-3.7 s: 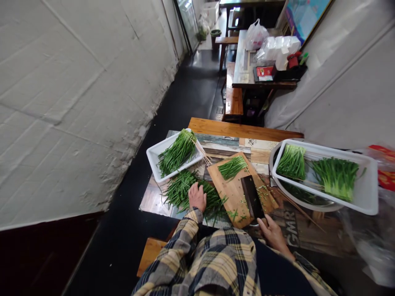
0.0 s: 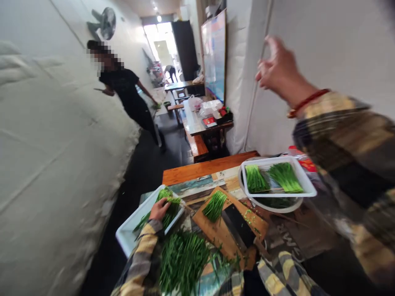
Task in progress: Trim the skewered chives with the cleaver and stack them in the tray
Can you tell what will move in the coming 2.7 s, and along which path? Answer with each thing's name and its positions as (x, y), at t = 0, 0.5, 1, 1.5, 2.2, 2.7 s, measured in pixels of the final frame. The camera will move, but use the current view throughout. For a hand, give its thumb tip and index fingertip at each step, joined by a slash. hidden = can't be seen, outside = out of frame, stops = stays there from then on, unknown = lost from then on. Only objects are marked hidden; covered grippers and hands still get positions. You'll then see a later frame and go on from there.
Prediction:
left hand: (172, 202)/(171, 202) (173, 209)/(174, 207) (173, 213)/(174, 209) (169, 213)/(169, 206) (170, 209)/(171, 204) (171, 198)/(172, 197)

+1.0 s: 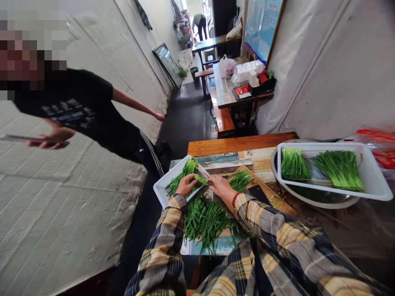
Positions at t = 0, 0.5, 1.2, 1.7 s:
left hand: (198, 180)/(199, 177) (195, 179)/(194, 174) (196, 176)/(196, 172) (199, 167)/(199, 166)
right hand: (211, 188)/(208, 183) (208, 183)/(206, 184) (209, 180)/(208, 181) (210, 171)/(209, 171)

